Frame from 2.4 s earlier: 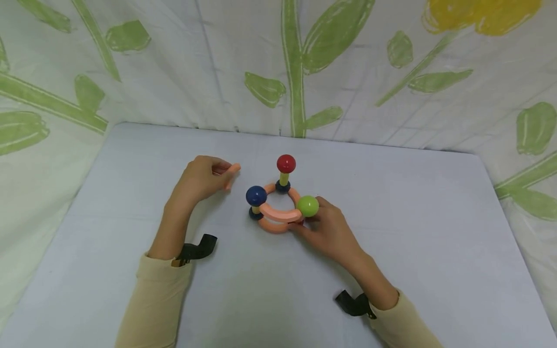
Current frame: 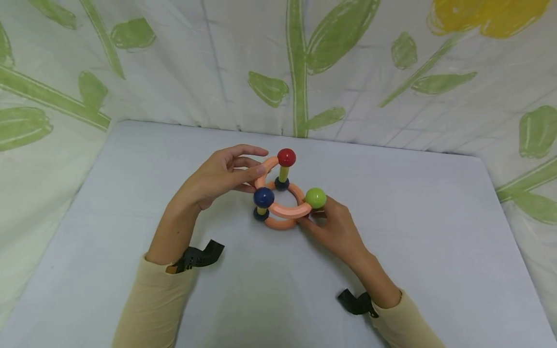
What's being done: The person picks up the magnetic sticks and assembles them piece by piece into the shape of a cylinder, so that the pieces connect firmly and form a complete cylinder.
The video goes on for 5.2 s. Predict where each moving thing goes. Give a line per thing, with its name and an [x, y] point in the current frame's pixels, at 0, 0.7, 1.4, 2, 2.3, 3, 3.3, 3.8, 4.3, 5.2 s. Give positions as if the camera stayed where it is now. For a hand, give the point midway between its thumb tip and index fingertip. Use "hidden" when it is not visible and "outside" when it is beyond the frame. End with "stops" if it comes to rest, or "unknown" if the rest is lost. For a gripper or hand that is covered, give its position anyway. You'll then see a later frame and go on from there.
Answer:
curved peach magnetic stick: [265, 168] [262, 169] [259, 170] [260, 175] [261, 176] [260, 181] [260, 181] [266, 187] [268, 189] [265, 191]
left hand: [262, 163] [259, 176] [268, 184] [268, 190] [271, 190] [270, 191] [269, 190] [265, 188] [263, 187] [260, 187]
right hand: [297, 210] [299, 210] [299, 209] [302, 205] [302, 208] [302, 207] [304, 204] [306, 198] stops

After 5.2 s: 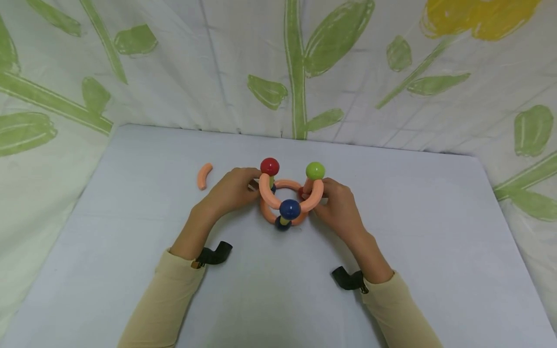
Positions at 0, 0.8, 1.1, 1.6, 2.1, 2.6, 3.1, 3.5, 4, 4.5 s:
magnetic stick and ball structure: [288, 194] [287, 193] [287, 193] [287, 194] [288, 191] [290, 187] [290, 184] stops
curved peach magnetic stick: [265, 192] [265, 192] [265, 192] [265, 193] [268, 193] [279, 195] [292, 198] [297, 194] stops
left hand: [260, 188] [260, 189] [261, 188] [261, 189] [260, 190] [261, 196] [260, 204] stops
right hand: [304, 197] [307, 206] [296, 212] [279, 226] [284, 224] [292, 215] [301, 209] [304, 203] stops

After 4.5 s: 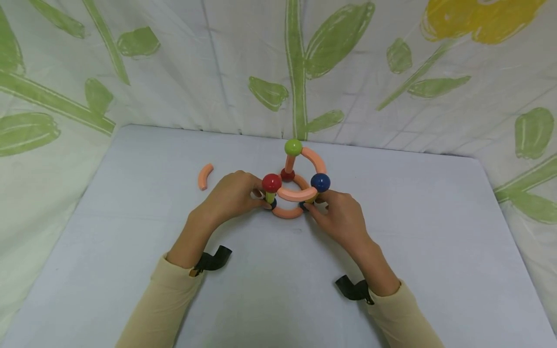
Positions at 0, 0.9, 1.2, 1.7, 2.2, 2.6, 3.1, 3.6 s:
curved peach magnetic stick: [204, 175] [204, 175] [204, 175] [204, 175] [207, 172] [207, 172] [211, 174] [225, 174]
left hand: [265, 205] [259, 197] [229, 174] [207, 163] [205, 167] [206, 171] [210, 172] [228, 167]

